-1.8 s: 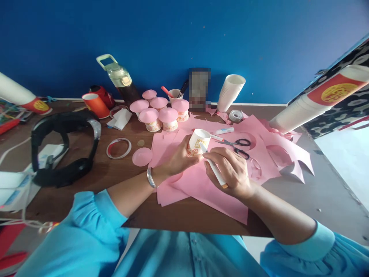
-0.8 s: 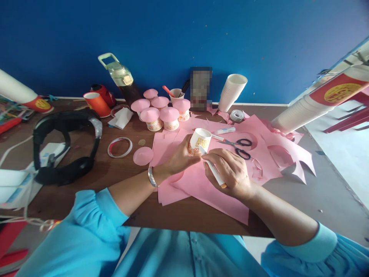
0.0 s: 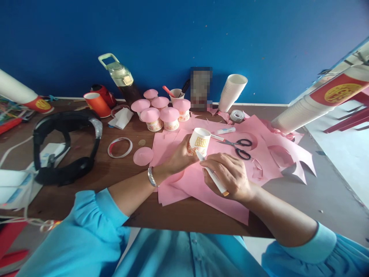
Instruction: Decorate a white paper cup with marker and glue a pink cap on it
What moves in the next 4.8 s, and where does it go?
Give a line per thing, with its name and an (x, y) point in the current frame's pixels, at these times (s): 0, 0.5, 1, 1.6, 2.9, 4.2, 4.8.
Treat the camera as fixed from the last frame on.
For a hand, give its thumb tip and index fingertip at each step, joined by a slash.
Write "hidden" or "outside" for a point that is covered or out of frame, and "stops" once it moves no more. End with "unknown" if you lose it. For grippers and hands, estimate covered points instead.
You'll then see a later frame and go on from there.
small patterned white paper cup: (199, 142) (192, 138) (193, 137) (193, 136) (192, 135) (188, 146) (188, 146)
white marker with orange tip: (212, 174) (214, 164) (216, 169) (218, 160) (213, 146) (218, 140) (219, 142)
left hand: (207, 154)/(200, 141) (198, 148)/(203, 137) unknown
right hand: (206, 165)/(202, 166) (207, 166)/(201, 160) (206, 166)/(201, 154) (210, 161)/(202, 153) (201, 153)/(202, 142) (208, 149)/(208, 134) (214, 150)/(210, 145)

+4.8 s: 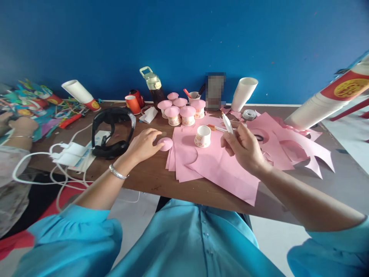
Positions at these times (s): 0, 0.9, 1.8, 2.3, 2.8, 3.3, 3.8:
white marker with orange tip: (228, 125) (213, 126) (210, 114) (208, 117) (216, 125) (217, 130) (219, 132)
orange marker cap: hidden hidden (198, 111) (202, 115) (211, 124) (210, 127) (210, 127)
left hand: (162, 143)/(163, 135) (196, 123)/(197, 123) (198, 106)/(198, 110) (203, 112)/(204, 113) (186, 101)/(187, 99) (164, 140)/(166, 137) (194, 146)/(193, 129)
right hand: (224, 131)/(221, 130) (210, 127)/(213, 129) (212, 117)/(207, 117) (210, 120)/(206, 121) (219, 120)/(215, 119) (220, 132)/(220, 133) (225, 137)/(223, 137)

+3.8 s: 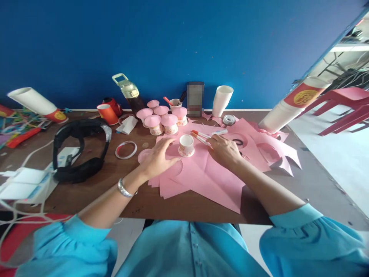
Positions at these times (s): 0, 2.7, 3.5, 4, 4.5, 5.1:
white glue tube: (221, 132) hidden (201, 137) (221, 135) (209, 141) (200, 155)
white tissue: (127, 125) (129, 149) (131, 129) stops
left hand: (179, 157)/(176, 140) (104, 154)/(116, 147) (197, 154)/(197, 127) (172, 146)/(172, 139) (186, 151)/(181, 138) (204, 159)/(200, 154)
right hand: (209, 145)/(208, 144) (219, 133)/(216, 132) (203, 142)/(199, 135) (223, 137)/(217, 137) (214, 145)/(209, 144) (210, 150)/(196, 155)

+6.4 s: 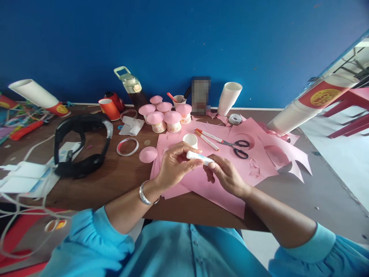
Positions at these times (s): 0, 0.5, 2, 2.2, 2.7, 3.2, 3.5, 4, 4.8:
small patterned white paper cup: (190, 142) (190, 142) (190, 148) (192, 150) stops
white glue tube: (200, 158) (224, 143) (206, 131) (208, 133) (209, 134) (211, 131) (209, 133) stops
left hand: (208, 163)/(199, 158) (194, 156)/(180, 138) (195, 157)/(190, 143) stops
right hand: (208, 161)/(206, 171) (228, 142)/(224, 145) (197, 133)/(205, 131) (199, 136)/(206, 133) (201, 138)/(206, 133) (203, 133)/(210, 131) (200, 136)/(206, 133) stops

